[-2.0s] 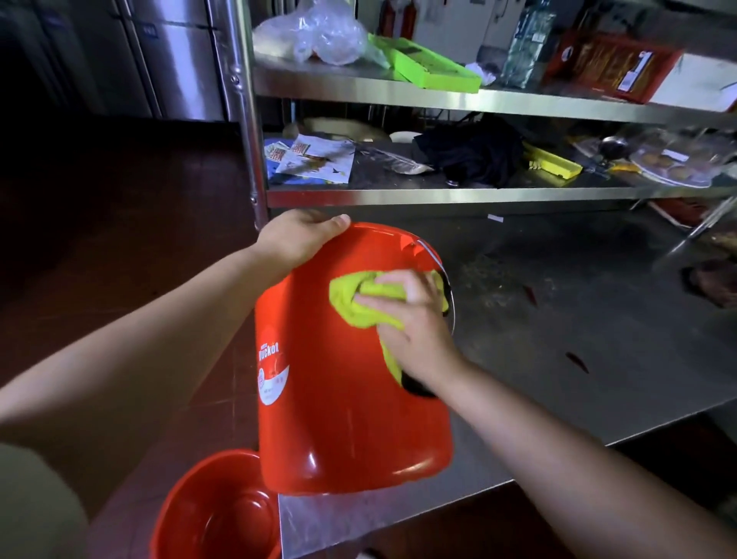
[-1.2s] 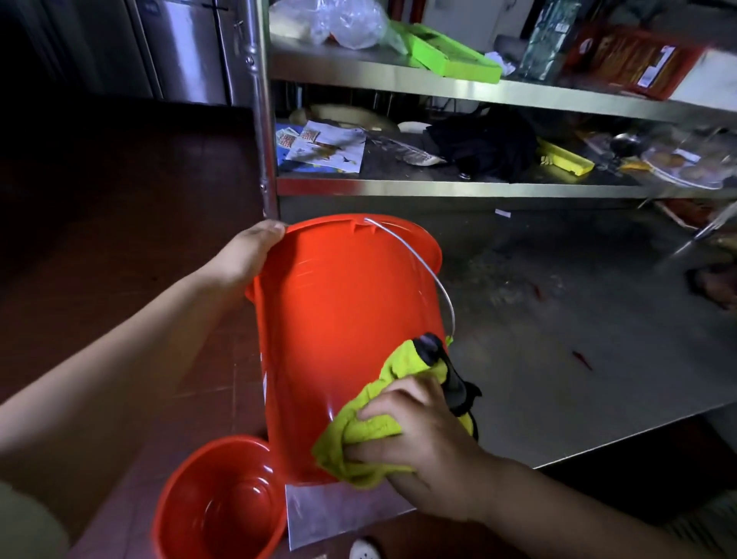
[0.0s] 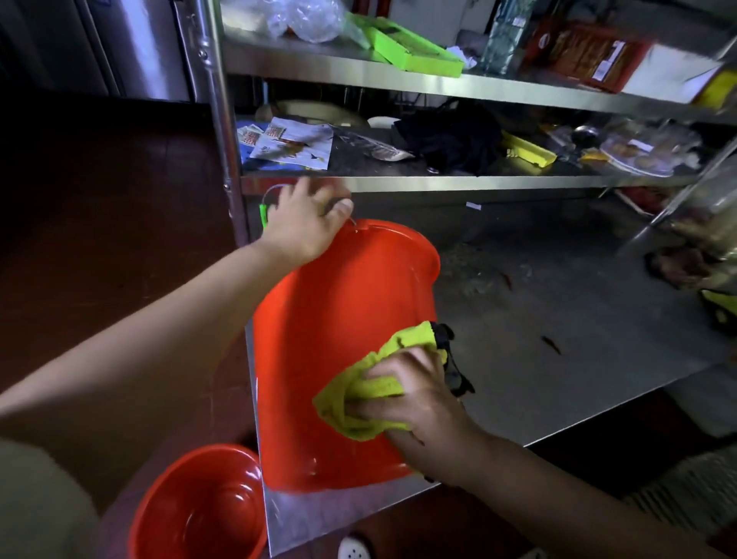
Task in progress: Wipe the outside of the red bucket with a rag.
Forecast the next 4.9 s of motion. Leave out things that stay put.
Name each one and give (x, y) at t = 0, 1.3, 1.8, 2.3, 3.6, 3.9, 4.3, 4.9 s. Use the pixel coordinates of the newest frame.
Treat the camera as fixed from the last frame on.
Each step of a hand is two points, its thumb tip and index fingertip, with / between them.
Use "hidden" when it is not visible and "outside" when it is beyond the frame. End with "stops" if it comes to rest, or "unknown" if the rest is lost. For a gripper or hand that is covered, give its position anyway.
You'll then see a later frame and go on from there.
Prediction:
red plastic bucket: (346, 346) (311, 345) (342, 341) (329, 334) (316, 339) (342, 340) (324, 338) (343, 351)
yellow rag with dark trim: (383, 384) (342, 392) (339, 251) (377, 406) (350, 339) (345, 247) (372, 395) (359, 266)
left hand: (345, 205)/(340, 196) (263, 217)/(262, 226) (271, 218)/(281, 233) (258, 232)/(274, 226) (232, 233)/(246, 246) (243, 242)/(260, 251) (215, 259)/(231, 257) (300, 217)/(302, 218)
right hand: (391, 415)/(350, 406) (349, 427)/(309, 420) (327, 255)/(299, 242) (386, 445)/(347, 438) (358, 357)/(321, 349) (343, 251)/(316, 236) (378, 433)/(334, 430) (358, 273)/(332, 255)

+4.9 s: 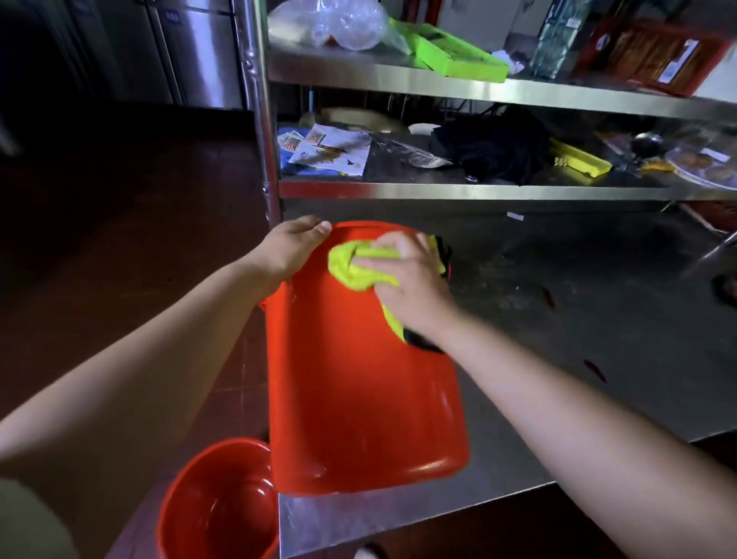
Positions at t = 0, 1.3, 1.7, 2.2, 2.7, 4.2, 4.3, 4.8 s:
red plastic bucket: (363, 360) (354, 364) (341, 365) (364, 360) (339, 353) (349, 363) (357, 358) (354, 337)
yellow rag with dark trim: (383, 274) (372, 280) (405, 439) (383, 257) (399, 417) (372, 320) (374, 267) (406, 403)
left hand: (328, 223)/(331, 224) (296, 231)/(310, 222) (306, 231)/(308, 236) (300, 228)/(307, 231) (246, 247)/(266, 261) (296, 229)/(308, 235) (301, 227)/(311, 236) (275, 235)/(292, 240)
right hand: (382, 282)/(356, 262) (378, 289)/(347, 269) (425, 475)/(376, 460) (387, 257)/(358, 242) (415, 448)/(368, 442) (376, 334)/(342, 322) (375, 275)/(349, 260) (426, 435)/(377, 429)

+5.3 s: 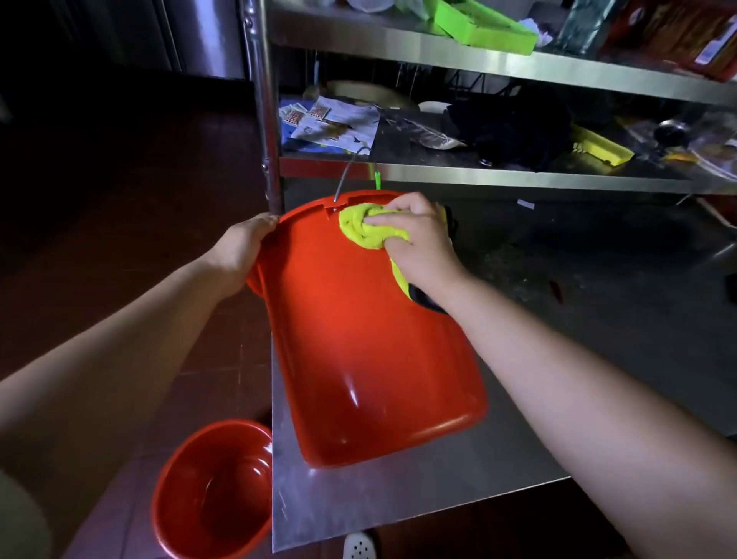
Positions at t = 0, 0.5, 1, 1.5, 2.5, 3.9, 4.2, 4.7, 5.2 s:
red plastic bucket: (366, 328) (347, 330) (355, 336) (381, 366) (368, 366) (303, 394) (323, 397) (346, 413) (328, 414)
yellow rag with dark trim: (394, 240) (392, 380) (376, 319) (423, 262) (473, 353) (400, 465) (443, 403) (328, 364) (340, 312)
left hand: (273, 221)/(291, 230) (215, 219)/(215, 217) (316, 184)/(292, 228) (285, 242)/(280, 264) (287, 256)/(275, 290) (263, 245)/(259, 287) (225, 263)/(217, 317) (202, 287)/(226, 337) (196, 352)/(194, 394)
right hand: (399, 240)/(367, 223) (405, 419)/(353, 406) (351, 353)/(316, 336) (423, 254)/(405, 225) (447, 332)/(452, 300) (356, 537)/(344, 446) (419, 376)/(410, 334) (275, 424)/(241, 369) (310, 300)/(294, 268)

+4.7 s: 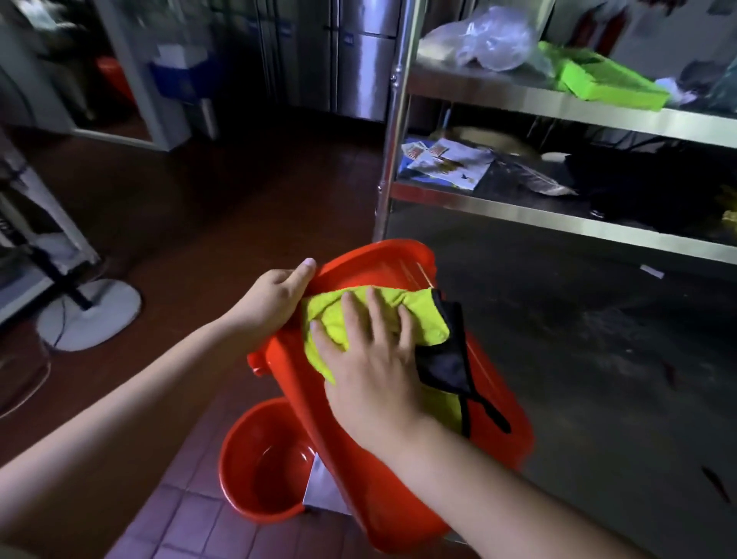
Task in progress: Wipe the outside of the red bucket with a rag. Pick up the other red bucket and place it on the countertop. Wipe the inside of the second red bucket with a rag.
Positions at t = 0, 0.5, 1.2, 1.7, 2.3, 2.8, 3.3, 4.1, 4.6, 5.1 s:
red plastic bucket: (391, 398) (382, 400) (111, 330) (125, 333) (132, 334) (172, 385) stops
red plastic bucket: (269, 461) (269, 461) (269, 461) (269, 461) (269, 461) (269, 461) (263, 444) (214, 253) (331, 289) (413, 327)
yellow rag with dark trim: (386, 340) (406, 306) (347, 349) (233, 372) (246, 420) (261, 434) (268, 431) (211, 283) (313, 347) (407, 410)
left hand: (312, 257)/(317, 299) (296, 298)/(286, 333) (95, 291)/(100, 288) unknown
right hand: (334, 373)/(321, 322) (385, 289)/(379, 262) (327, 312)/(326, 294) (227, 345)/(234, 334) (241, 404)/(249, 397) (257, 417)/(267, 411) (266, 415)/(277, 407) (213, 256)/(225, 247) (313, 304)/(328, 298) (395, 371)/(409, 360)

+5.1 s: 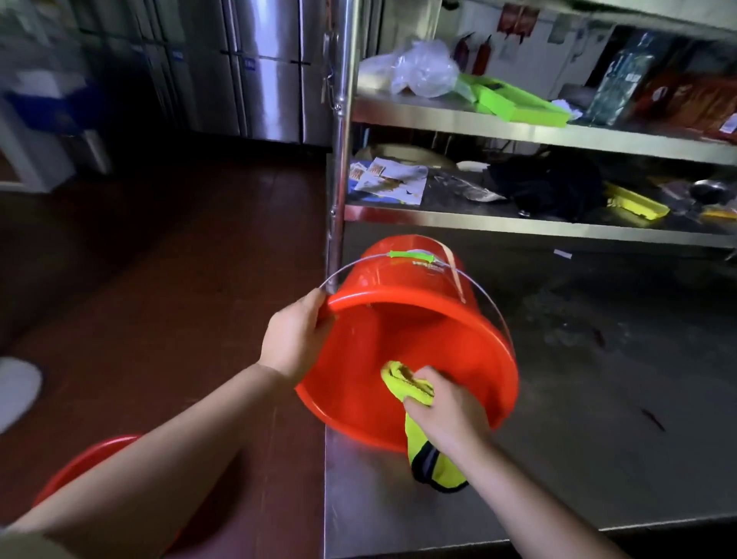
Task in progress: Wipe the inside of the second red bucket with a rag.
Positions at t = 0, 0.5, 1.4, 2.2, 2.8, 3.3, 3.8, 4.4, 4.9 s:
red plastic bucket: (409, 346) (420, 351) (441, 351) (441, 361) (449, 358) (456, 359) (464, 361) (456, 355) (450, 351)
yellow rag with dark trim: (424, 429) (374, 409) (398, 347) (378, 405) (388, 386) (400, 392) (402, 375) (397, 383) (380, 389)
left hand: (333, 316)/(330, 302) (315, 384)/(307, 373) (298, 357)/(289, 346) (303, 396)/(297, 379) (317, 410)/(311, 391) (313, 391)/(301, 386) (317, 413)/(316, 394) (300, 385)/(289, 382) (311, 415)/(302, 396)
right hand: (404, 394)/(413, 379) (339, 416)/(338, 393) (372, 341)/(382, 322) (351, 410)/(356, 386) (357, 384)/(364, 358) (372, 383)/(379, 362) (369, 368)/(381, 349) (369, 377)/(377, 357) (348, 390)/(357, 362)

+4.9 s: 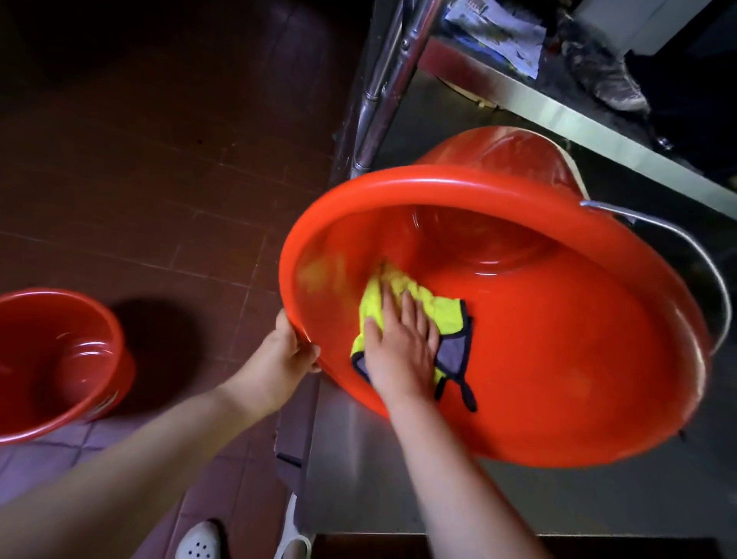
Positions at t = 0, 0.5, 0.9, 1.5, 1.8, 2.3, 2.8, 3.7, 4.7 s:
red plastic bucket: (497, 302) (534, 349) (535, 351) (548, 378) (544, 366) (552, 385) (549, 364) (548, 372) (547, 374)
yellow rag with dark trim: (412, 332) (453, 335) (454, 338) (457, 358) (472, 344) (424, 413) (483, 339) (474, 337) (460, 344)
left hand: (314, 345)/(306, 316) (321, 318)/(306, 300) (337, 362)/(332, 340) (337, 341)/(345, 316) (338, 374)/(340, 348) (346, 369)/(353, 340) (339, 352)/(341, 319) (333, 307)/(337, 299) (335, 304)/(331, 284)
right hand: (369, 321)/(387, 287) (421, 314)/(438, 287) (419, 318)/(438, 291) (425, 335)/(440, 311) (434, 316)/(450, 300) (386, 407)/(398, 369) (443, 321)/(455, 297) (438, 321)/(451, 294) (428, 325)/(443, 296)

